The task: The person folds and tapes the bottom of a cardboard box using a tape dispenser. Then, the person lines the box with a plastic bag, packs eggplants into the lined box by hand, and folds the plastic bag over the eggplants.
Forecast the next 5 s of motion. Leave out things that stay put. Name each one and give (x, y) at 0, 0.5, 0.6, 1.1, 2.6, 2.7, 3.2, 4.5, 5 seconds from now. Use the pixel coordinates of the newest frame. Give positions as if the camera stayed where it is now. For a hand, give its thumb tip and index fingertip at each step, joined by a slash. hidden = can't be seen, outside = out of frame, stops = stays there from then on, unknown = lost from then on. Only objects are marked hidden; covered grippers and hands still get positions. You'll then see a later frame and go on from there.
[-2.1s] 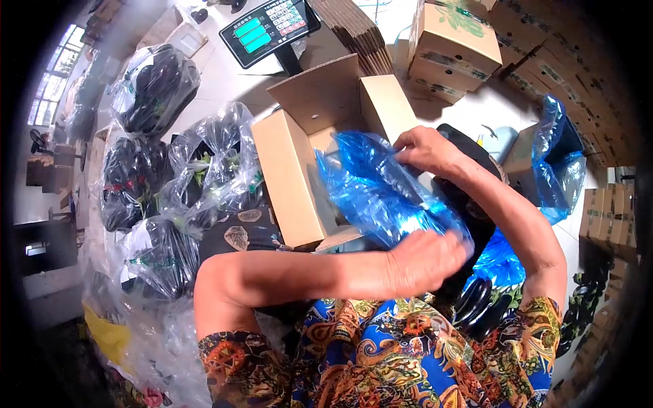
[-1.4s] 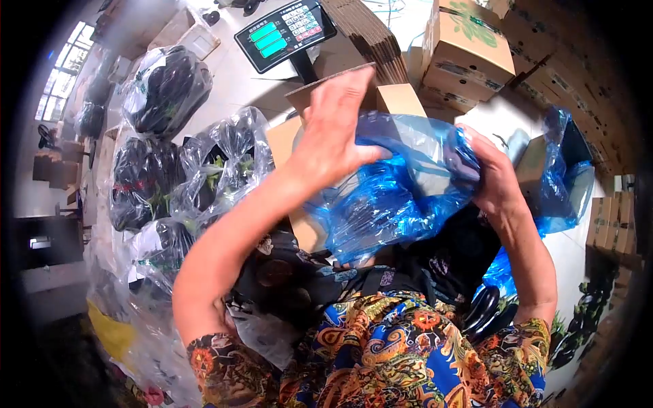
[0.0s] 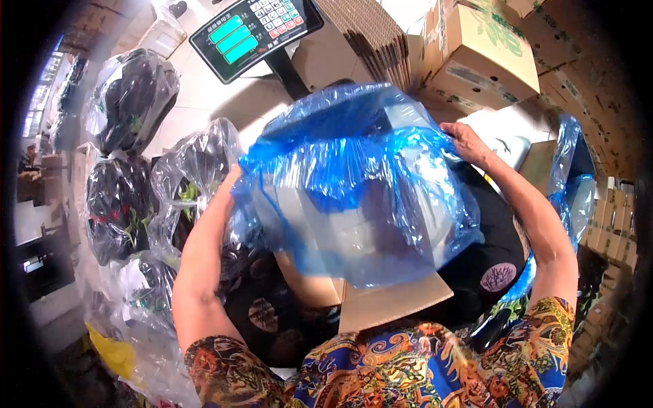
blue plastic liner bag: (352, 184) (370, 231) (370, 231) (321, 179) (348, 213) (354, 207) (356, 218) (356, 203) (365, 193)
open cardboard box: (352, 209) (352, 209) (352, 209) (352, 209) (348, 215) (354, 209) (361, 220) (369, 202) (376, 192)
clear plastic bag of eggplants: (194, 184) (194, 184) (194, 184) (194, 184) (194, 184) (194, 184) (194, 184) (194, 184) (190, 226)
left hand: (261, 153)/(263, 162) (293, 254)/(277, 199) (339, 290)/(337, 221) (336, 260)/(335, 246) (264, 241)/(239, 198) (267, 230)/(242, 187) (276, 219)/(262, 162) (276, 218)/(256, 181) (244, 276)/(245, 264)
right hand: (438, 138)/(437, 138) (487, 198)/(493, 170) (459, 255)/(455, 218) (406, 230)/(402, 223) (435, 251)/(434, 238) (429, 252)/(426, 237) (421, 293)/(407, 278) (354, 211)/(353, 206) (358, 206)/(363, 203)

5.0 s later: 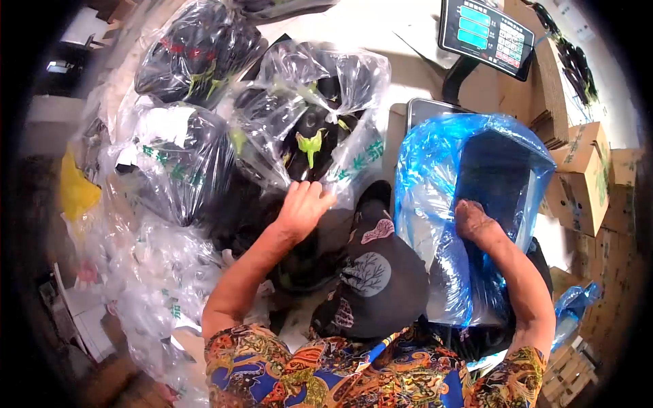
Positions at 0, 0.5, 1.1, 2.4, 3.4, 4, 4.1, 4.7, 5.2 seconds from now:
clear plastic bag of eggplants: (308, 120) (306, 122) (319, 110) stops
dark purple eggplant: hidden (282, 125) (284, 149) (469, 209) hidden (453, 219) stops
curved purple eggplant: (309, 133) (309, 133) (309, 133) (314, 129) (308, 139) (357, 131) (374, 136) (512, 237) (472, 236)
left hand: (318, 207)/(329, 197) (287, 180)/(289, 173) (272, 159)/(280, 150) (310, 173)/(291, 152) (277, 136)/(314, 116) (329, 144)/(373, 123) (359, 144)/(391, 121) (472, 240)/(490, 211) (443, 230)/(458, 212)
right hand: (455, 219)/(457, 220) (461, 221)/(462, 227) (463, 216)/(466, 208) (450, 215)/(453, 212) (456, 225)/(459, 219) (498, 213)/(499, 198) (493, 223)/(496, 208) (506, 225)/(506, 207) (466, 217)/(471, 215)

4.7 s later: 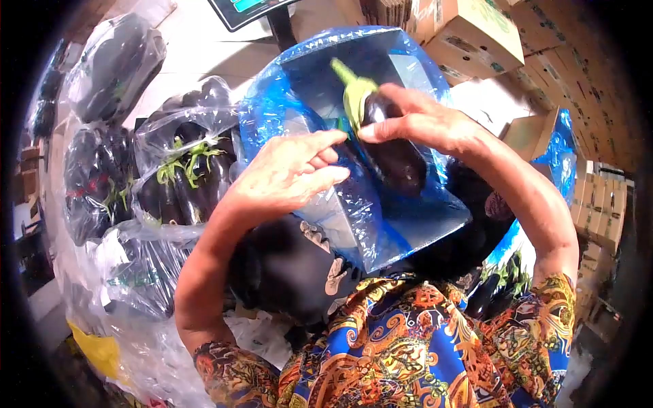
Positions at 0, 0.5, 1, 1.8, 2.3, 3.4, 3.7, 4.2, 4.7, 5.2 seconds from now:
clear plastic bag of eggplants: (189, 158) (189, 158) (189, 158) (189, 158) (189, 158) (189, 158) (189, 158) (189, 158) (180, 171) (189, 168)
curved purple eggplant: (390, 138) (388, 156) (391, 156) hidden hidden hidden hidden hidden hidden hidden
dark purple eggplant: hidden hidden hidden (150, 195) (146, 200) (360, 88) (355, 134) (354, 137) (331, 133) (331, 133)
left hand: (336, 177)/(342, 134) (314, 187)/(324, 157) (223, 196)/(234, 178) (155, 202)/(141, 193) (149, 208)/(137, 209) (278, 157)/(283, 114) (243, 159)/(248, 139) (224, 199)/(226, 185) (152, 204)/(132, 208) (188, 193)/(173, 186)
right hand: (365, 134)/(374, 112) (368, 145)/(377, 138) (366, 140)/(372, 122) (359, 128)/(353, 120) (357, 158)/(347, 145) (354, 111)/(345, 95) (341, 133)/(353, 135) (337, 144)/(340, 141) (360, 158)/(360, 142) (357, 167)/(348, 154)

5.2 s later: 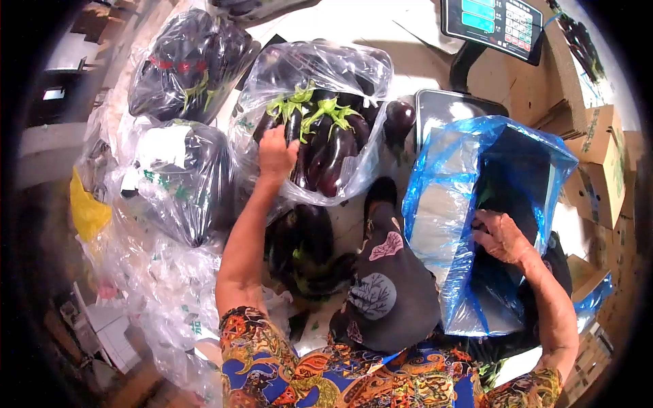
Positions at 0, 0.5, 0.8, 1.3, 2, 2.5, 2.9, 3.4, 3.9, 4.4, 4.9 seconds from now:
plump scarred eggplant: (399, 122) (399, 122) (404, 115) (362, 90) (526, 199) (267, 263) (311, 282) (300, 286) (300, 286) hidden hidden
left hand: (294, 142)/(283, 126) (385, 124)/(386, 101) (406, 130)/(403, 101) (337, 117)/(305, 51) (492, 228)/(500, 118) (274, 272)/(264, 226) (312, 280)/(306, 259) (282, 259)/(275, 244) (282, 273)/(273, 253) (325, 93)/(322, 97) (339, 48)/(347, 47)
right hand: (477, 236)/(474, 218) (473, 237)/(474, 223) (477, 239)/(478, 217) (502, 214)/(498, 193) (494, 245)/(517, 169) (483, 239)/(479, 217) (480, 238)/(477, 218) (479, 251)/(474, 230) (479, 248)/(475, 230) (416, 195)/(406, 168) (390, 90)/(396, 67)

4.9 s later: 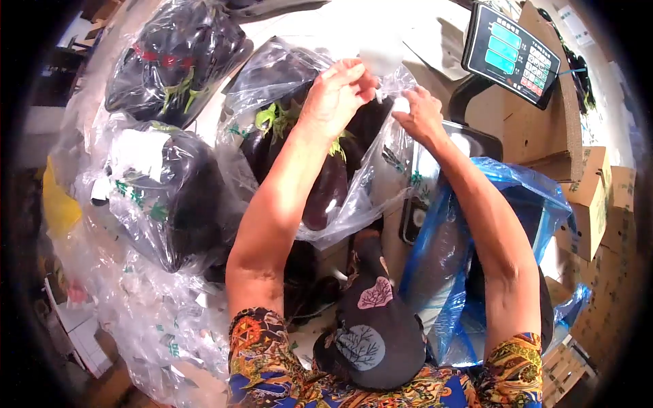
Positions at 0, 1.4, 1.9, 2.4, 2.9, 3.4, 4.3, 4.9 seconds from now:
long scarred eggplant: hidden (321, 76) (512, 190) (529, 285) (523, 272) (550, 388) (442, 396) hidden
left hand: (356, 69)/(364, 68) (304, 85)/(269, 14) (548, 153)/(493, 26) (561, 260)/(558, 220) (537, 266)/(529, 235) (544, 303)/(546, 278) (493, 249)/(496, 224) (306, 158)/(306, 143)
right hand: (395, 117)/(404, 93) (428, 89)/(425, 80) (496, 285)/(496, 188) (532, 308)/(517, 263) (524, 294)/(518, 251) (562, 387)/(569, 366) (433, 398)/(434, 404) (504, 354)/(505, 349)

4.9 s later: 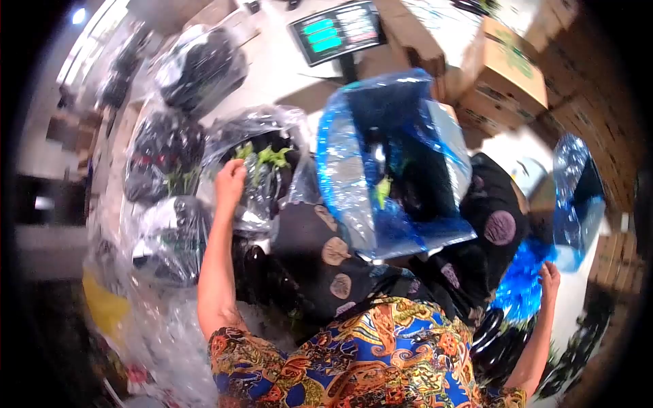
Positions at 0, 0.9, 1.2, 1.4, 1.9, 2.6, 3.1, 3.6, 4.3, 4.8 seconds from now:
blemished purple eggplant: hidden hidden (236, 150) (242, 148) (254, 177) (257, 232) (258, 267) hidden hidden hidden
long-stemmed purple eggplant: hidden (282, 185) (282, 185) (282, 185) (282, 185) (282, 185) (282, 185) (282, 187) (261, 136) (408, 170)
left hand: (244, 168)/(243, 162) (247, 150)/(223, 143) (239, 144)/(223, 139) (233, 156)/(230, 151) (245, 206)/(222, 181) (233, 253)/(248, 244) (257, 298)/(250, 289) (286, 176)/(265, 168) (276, 153)/(240, 119) (342, 165)/(348, 145)
right hand: (544, 266)/(545, 262) (406, 178)/(397, 163) (407, 174)/(398, 159) (403, 178)/(393, 162) (405, 186)/(395, 172) (405, 195)/(395, 182) (407, 199)/(396, 185) (411, 199)/(401, 183) (385, 148)/(379, 156) (396, 148)/(410, 147)

